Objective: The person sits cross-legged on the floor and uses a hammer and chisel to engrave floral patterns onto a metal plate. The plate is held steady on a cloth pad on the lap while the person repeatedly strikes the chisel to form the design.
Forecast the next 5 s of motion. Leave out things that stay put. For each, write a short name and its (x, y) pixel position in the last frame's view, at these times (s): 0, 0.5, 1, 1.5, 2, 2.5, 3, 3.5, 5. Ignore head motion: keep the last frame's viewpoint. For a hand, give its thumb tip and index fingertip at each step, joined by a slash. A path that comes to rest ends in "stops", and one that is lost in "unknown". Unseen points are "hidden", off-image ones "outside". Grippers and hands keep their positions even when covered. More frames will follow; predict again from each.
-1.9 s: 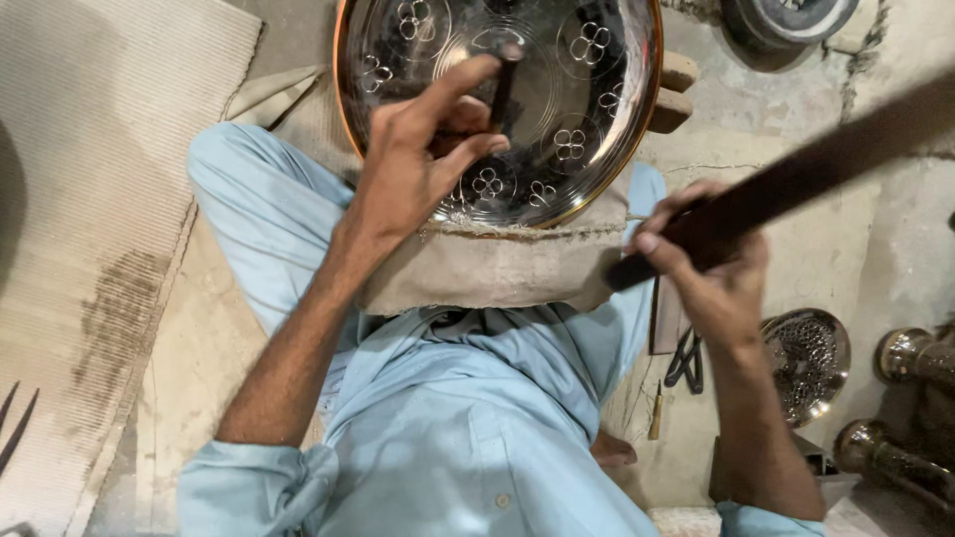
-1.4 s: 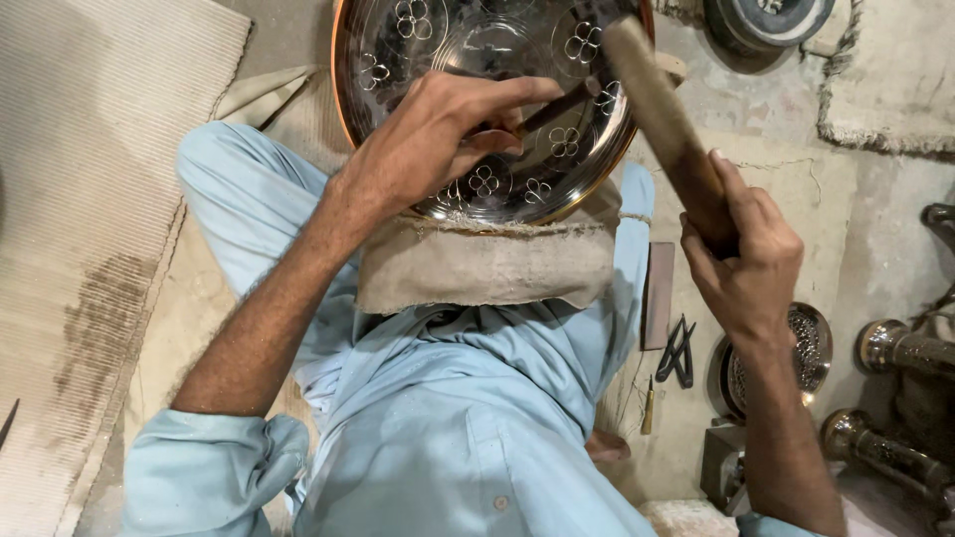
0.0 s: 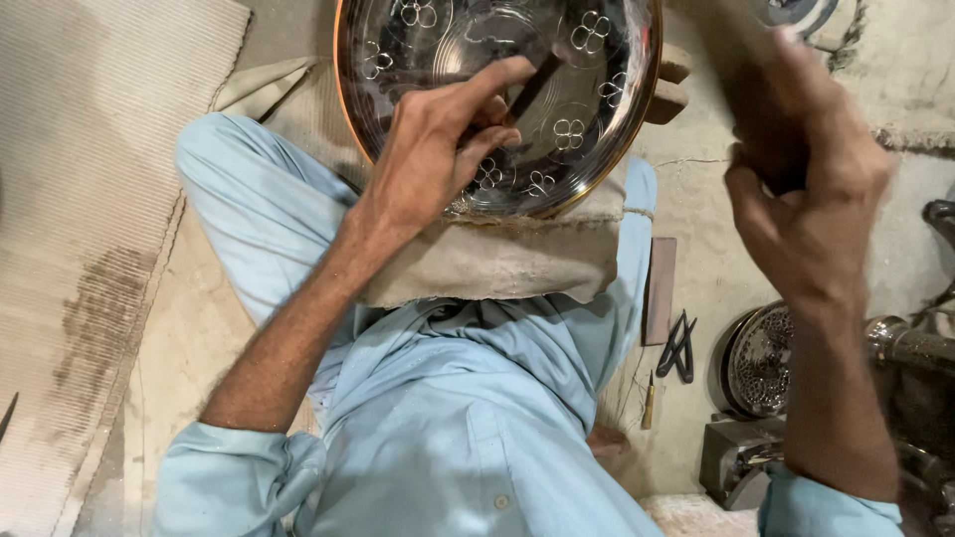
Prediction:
wooden mallet stick: (749, 82) (803, 136) (743, 256) (705, 178) (680, 167) (672, 77) (602, 42) (639, 62) (656, 175)
dark metal chisel: (530, 92) (557, 122) (571, 165) (572, 135) (569, 135) (526, 96) (485, 90) (507, 87) (562, 153)
left hand: (511, 129)/(532, 68) (512, 145)/(568, 95) (533, 150)/(583, 139) (523, 147)/(583, 111) (520, 144)/(581, 107) (505, 128)/(526, 61) (491, 125)/(471, 57) (497, 132)/(498, 59) (515, 144)/(569, 128)
right hand: (760, 138)/(784, 59) (713, 213)/(749, 161) (668, 252)/(708, 235) (676, 242)/(718, 201) (681, 229)/(705, 197) (736, 136)/(746, 86) (739, 97)/(703, 2) (737, 115)/(734, 48) (656, 239)/(674, 211)

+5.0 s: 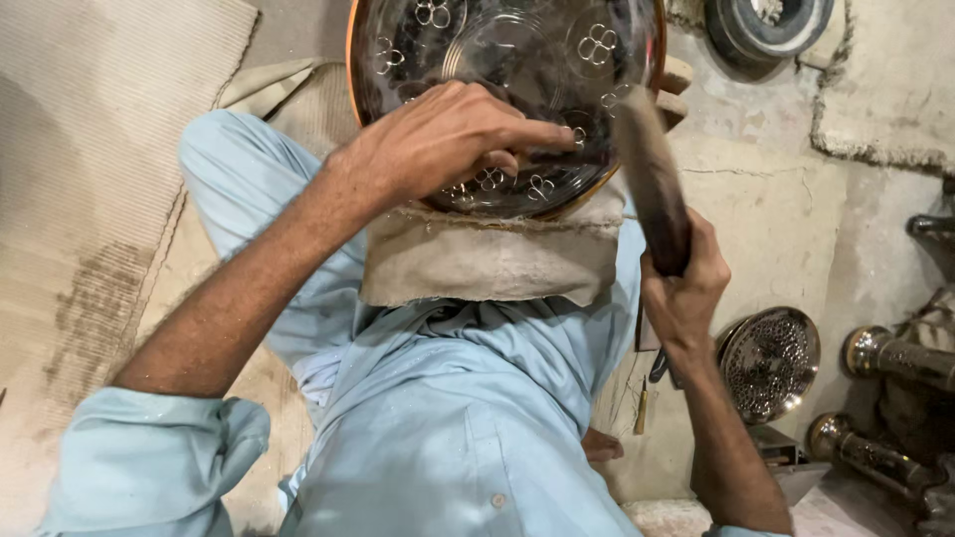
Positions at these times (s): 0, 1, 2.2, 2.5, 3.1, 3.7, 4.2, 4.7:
wooden mallet stick: (654, 182) (703, 196) (791, 108) (730, 92) (667, 12) (541, 31) (596, 47) (641, 124)
dark metal chisel: (561, 157) (563, 141) (539, 108) (529, 99) (474, 91) (449, 98) (496, 91) (542, 126)
left hand: (514, 147)/(569, 133) (516, 149)/(574, 115) (496, 131)/(542, 73) (495, 129)/(529, 65) (484, 125)/(462, 59) (479, 127)/(428, 50) (489, 132)/(488, 69) (490, 152)/(550, 103)
right hand: (653, 245)/(671, 218) (653, 240)/(675, 219) (697, 174)/(718, 142) (698, 159)/(715, 132) (730, 70)/outside (693, 59)/(655, 4) (727, 109)/(702, 33) (694, 200)/(711, 161)

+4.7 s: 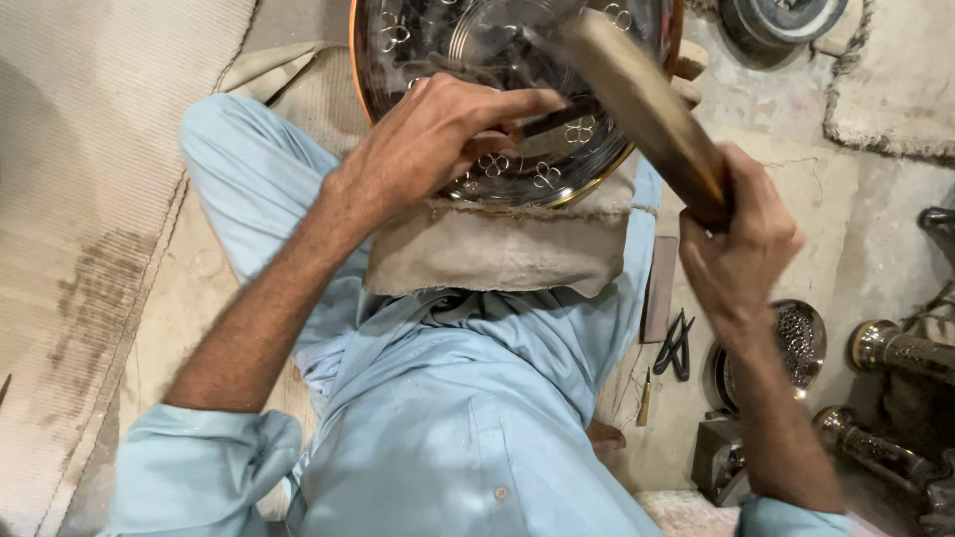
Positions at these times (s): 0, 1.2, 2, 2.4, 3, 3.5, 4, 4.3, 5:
wooden mallet stick: (654, 119) (785, 124) (647, 103) (789, 73) (737, 36) (655, 24) (637, 26) (618, 36) (757, 91)
dark metal chisel: (554, 119) (558, 111) (546, 105) (527, 90) (479, 82) (438, 103) (431, 105) (468, 95) (529, 103)
left hand: (499, 145)/(562, 97) (520, 133)/(569, 80) (506, 133)/(554, 67) (497, 125)/(526, 54) (488, 122)/(468, 53) (470, 124)/(416, 69) (469, 127)/(423, 83) (488, 131)/(457, 63) (503, 138)/(531, 77)
right hand: (704, 198)/(724, 158) (689, 211)/(745, 163) (699, 183)/(732, 114) (729, 139)/(752, 83) (706, 83)/outside (674, 70)/(652, 15) (661, 68)/(645, 37) (715, 82)/(688, 21) (717, 160)/(739, 74)

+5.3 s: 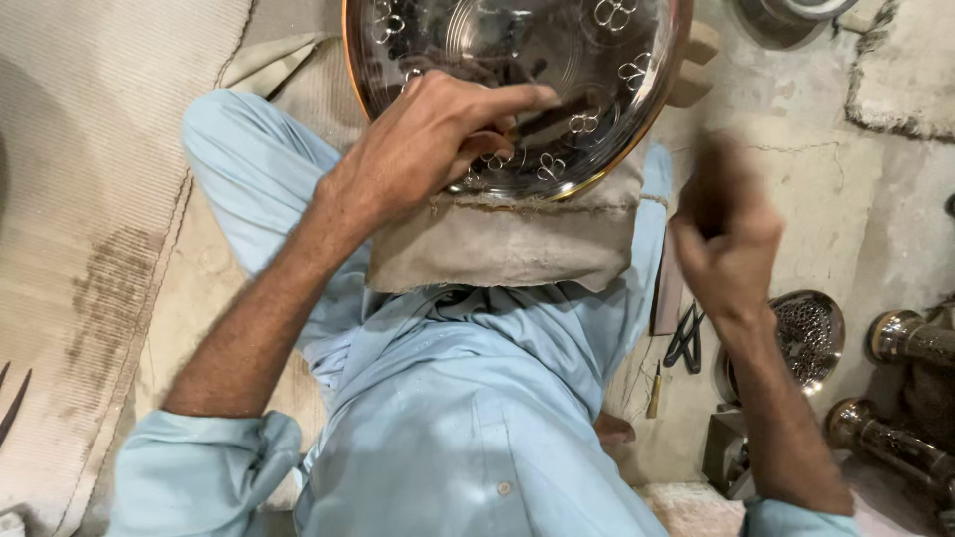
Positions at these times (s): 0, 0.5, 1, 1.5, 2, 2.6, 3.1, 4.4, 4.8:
wooden mallet stick: (716, 172) (648, 210) (710, 108) (730, 64) (745, 37) (589, 41) (669, 137) (670, 128) (605, 26)
dark metal chisel: (548, 119) (554, 167) (511, 80) (504, 79) (485, 74) (455, 85) (549, 131) (463, 83) (460, 83)
left hand: (499, 148)/(548, 92) (500, 143)/(571, 143) (491, 129)/(506, 50) (489, 121)/(498, 47) (476, 116)/(477, 44) (477, 121)/(446, 42) (508, 145)/(570, 112) (487, 127)/(455, 48) (485, 126)/(450, 49)
right hand: (700, 194)/(744, 136) (676, 249)/(692, 217) (712, 201)/(754, 149) (746, 116)/(763, 36) (758, 93)/outside (735, 103)/(703, 22) (638, 251)/(682, 195) (666, 229)/(717, 165) (761, 92)/(741, 23)

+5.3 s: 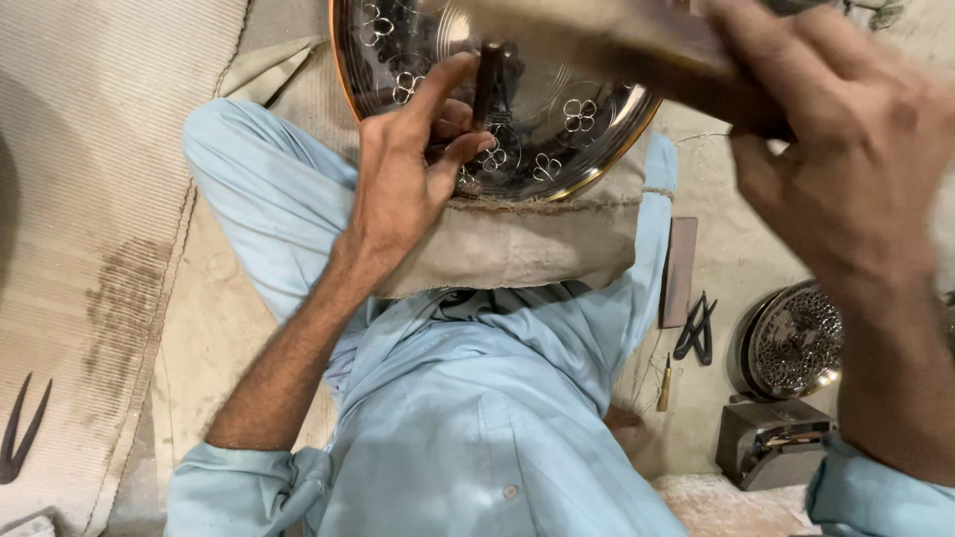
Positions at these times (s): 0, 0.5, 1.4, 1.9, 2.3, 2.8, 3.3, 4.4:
wooden mallet stick: (642, 52) (747, 93) (638, 218) (687, 181) (734, 76) (734, 30) (716, 93) (679, 237)
dark metal chisel: (485, 90) (517, 105) (549, 155) (470, 91) (457, 93) (440, 97) (520, 107) (542, 147)
left hand: (488, 135)/(476, 64) (501, 149)/(517, 77) (504, 146)/(561, 131) (474, 142)/(462, 62) (470, 141)/(445, 66) (468, 140)/(439, 76) (506, 145)/(533, 86) (504, 160)/(561, 125)
right hand: (743, 107)/outside (753, 173)/(796, 83) (654, 293)/(678, 259) (673, 268)/(708, 216) (752, 136)/(776, 40) (734, 74)/outside (725, 184)/(768, 85) (636, 283)/(670, 251)

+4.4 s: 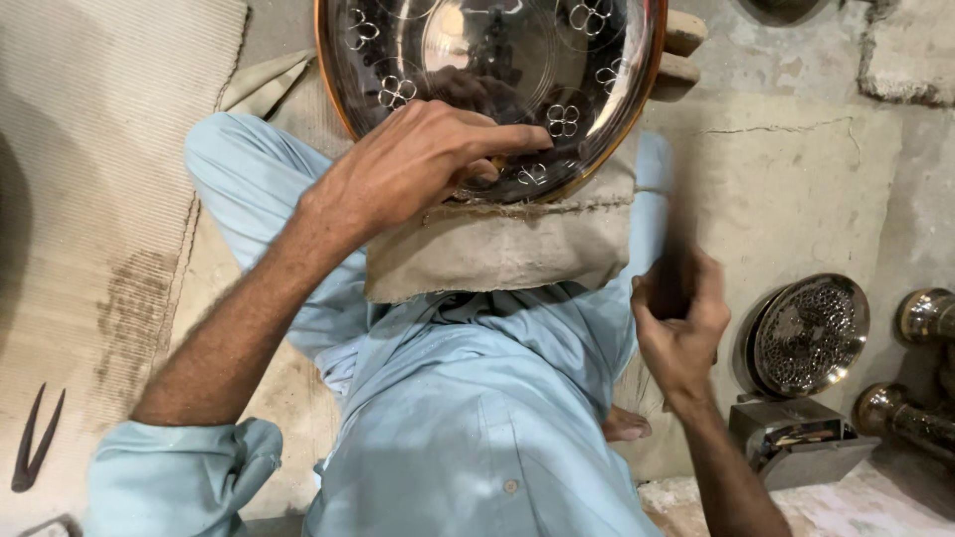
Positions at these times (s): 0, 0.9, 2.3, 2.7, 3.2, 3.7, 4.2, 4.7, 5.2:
wooden mallet stick: (679, 239) (564, 36) (745, 78) (684, 170) (664, 223) (671, 204) (640, 170) (592, 40) (561, 51)
dark metal chisel: (530, 154) (431, 112) (501, 107) (521, 127) (540, 145) (541, 151) (494, 114) (434, 113) (441, 123)
left hand: (494, 168)/(548, 131) (461, 147)/(416, 86) (489, 151)/(502, 83) (491, 169)/(529, 111) (490, 172)/(554, 121) (489, 153)/(556, 126) (484, 147)/(504, 92) (464, 143)/(423, 94) (472, 149)/(428, 97)
right hand: (636, 286)/(669, 253) (714, 84)/outside (723, 168)/(737, 97) (693, 235)/(733, 163) (662, 295)/(698, 237) (687, 264)/(723, 210) (681, 231)/(693, 168) (720, 109)/(704, 19) (678, 59)/outside

